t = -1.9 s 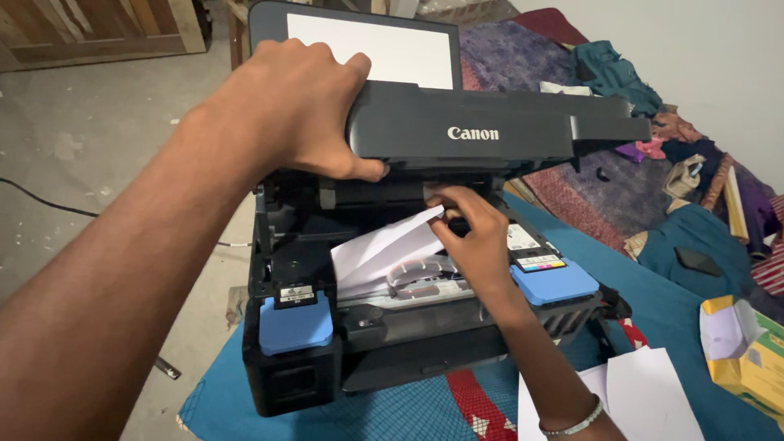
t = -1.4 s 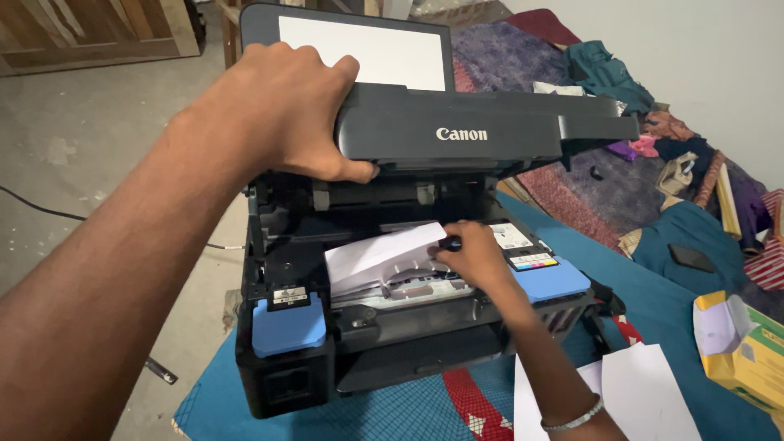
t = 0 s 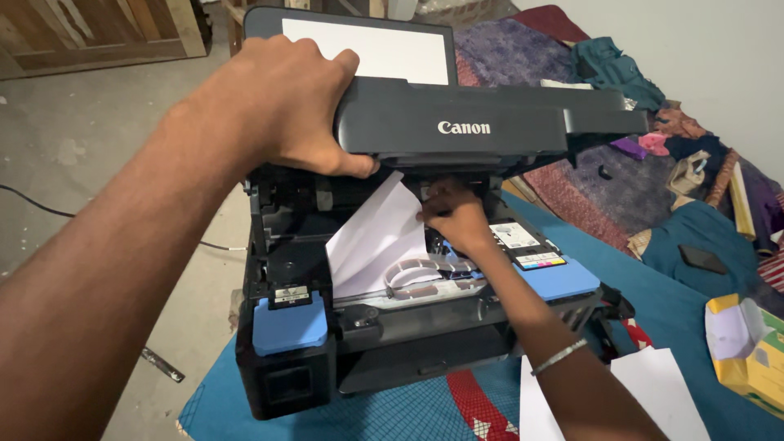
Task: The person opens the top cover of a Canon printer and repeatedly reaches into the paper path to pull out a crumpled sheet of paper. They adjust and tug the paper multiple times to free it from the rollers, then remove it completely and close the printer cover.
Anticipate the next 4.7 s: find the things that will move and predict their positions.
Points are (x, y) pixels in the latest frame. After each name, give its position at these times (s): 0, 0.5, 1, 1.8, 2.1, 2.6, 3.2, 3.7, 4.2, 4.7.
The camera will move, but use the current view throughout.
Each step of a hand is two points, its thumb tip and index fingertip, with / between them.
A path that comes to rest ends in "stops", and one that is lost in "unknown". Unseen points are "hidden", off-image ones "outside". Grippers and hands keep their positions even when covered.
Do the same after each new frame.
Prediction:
right hand: (423, 219)/(429, 206) (422, 234)/(414, 224) (424, 222)/(412, 214) (408, 244)/(402, 228) (412, 262)/(418, 263) (416, 280)/(406, 273) (435, 276)/(410, 273) (416, 265)/(410, 252) (417, 237)/(418, 226) (419, 227)/(419, 220)

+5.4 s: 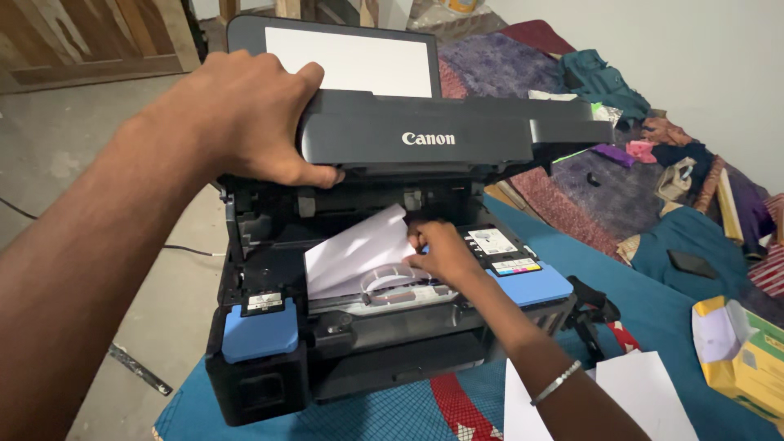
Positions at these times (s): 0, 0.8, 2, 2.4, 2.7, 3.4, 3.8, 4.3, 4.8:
crumpled white paper sheet: (359, 255) (355, 266) (359, 286) (367, 284) (371, 282) (356, 292) stops
left hand: (327, 181)/(282, 103) (326, 182)/(282, 103) (325, 183)/(284, 100) (326, 184)/(285, 101) (328, 184)/(295, 93) (332, 187)/(299, 96) (333, 187)/(296, 97) (333, 185)/(295, 102) (335, 187)/(298, 95)
right hand: (406, 262)/(414, 246) (379, 243)/(366, 217) (408, 307)/(385, 288) (430, 291)/(415, 269) (415, 307)/(407, 257) (339, 283)/(338, 264) (345, 279)/(346, 261) (343, 278)/(344, 267) (344, 271)/(348, 262)

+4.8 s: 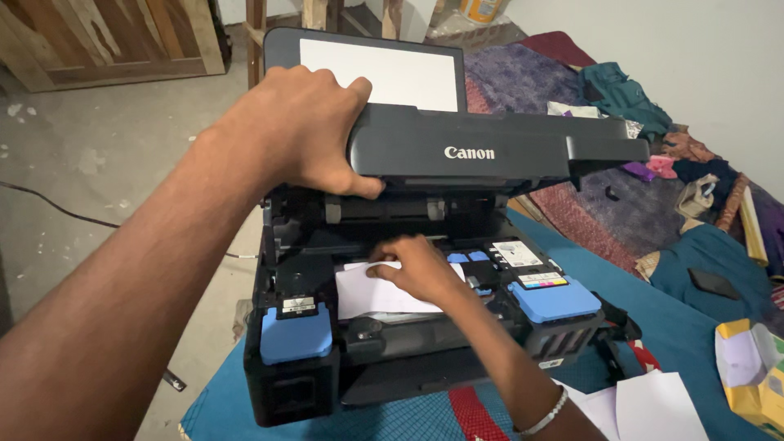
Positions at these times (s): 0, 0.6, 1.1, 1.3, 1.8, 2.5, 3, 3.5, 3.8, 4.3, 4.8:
crumpled white paper sheet: (385, 293) (383, 293) (377, 287) (382, 288) (379, 292) (376, 273) (376, 270) (380, 268) (380, 268) (379, 272) (383, 276)
right hand: (369, 275)/(372, 266) (376, 274)/(381, 264) (377, 272)/(383, 253) (387, 273)/(390, 253) (395, 320)/(361, 283) (387, 248)/(383, 243) (391, 240)/(376, 231) (416, 254)/(402, 246) (412, 250)/(404, 241) (398, 265)/(396, 251) (397, 285)/(399, 273)

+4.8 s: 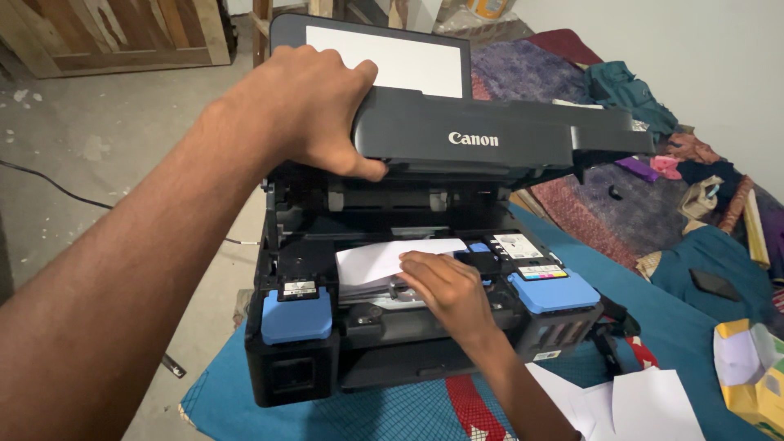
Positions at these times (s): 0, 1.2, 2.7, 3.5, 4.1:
crumpled white paper sheet: (386, 265) (384, 257) (387, 248) stops
right hand: (400, 274)/(402, 261) (418, 241)/(420, 213) (418, 254)/(418, 222) (432, 241)/(433, 211) (437, 247)/(436, 233)

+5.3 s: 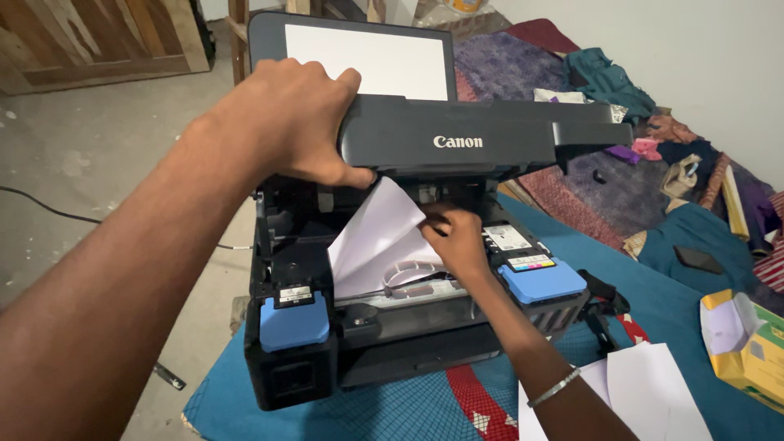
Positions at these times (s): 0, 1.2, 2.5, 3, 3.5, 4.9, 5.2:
crumpled white paper sheet: (381, 240) (378, 240) (380, 250) stops
right hand: (422, 225)/(419, 209) (427, 223)/(424, 210) (434, 250)/(432, 243) (424, 233)/(416, 219) (426, 233)/(424, 219) (427, 271)/(426, 251) (409, 277)/(421, 256)

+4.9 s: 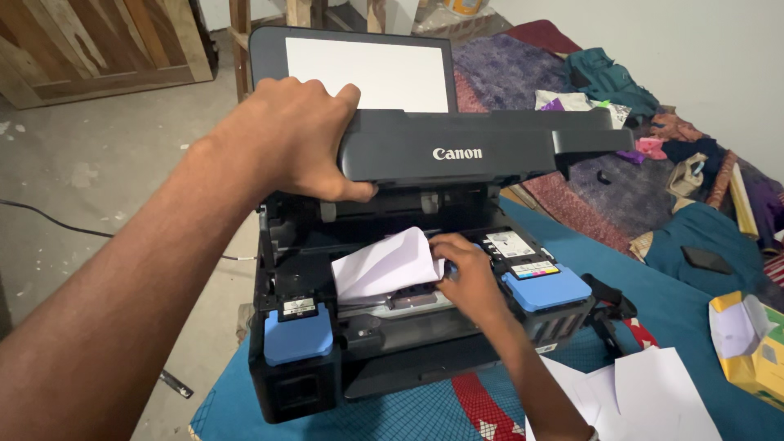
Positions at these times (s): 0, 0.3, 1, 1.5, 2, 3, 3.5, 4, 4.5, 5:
crumpled white paper sheet: (386, 265) (381, 262) (384, 258) (382, 266) (386, 277) (380, 303) (382, 300) (383, 291) (383, 283) (390, 276)
right hand: (430, 279)/(429, 258) (412, 286)/(424, 264) (415, 275)/(431, 236) (409, 289)/(418, 263) (414, 297)/(445, 247) (398, 342)/(391, 324) (412, 329)/(405, 304) (416, 308)/(411, 290) (419, 303)/(432, 262) (425, 294)/(436, 267)

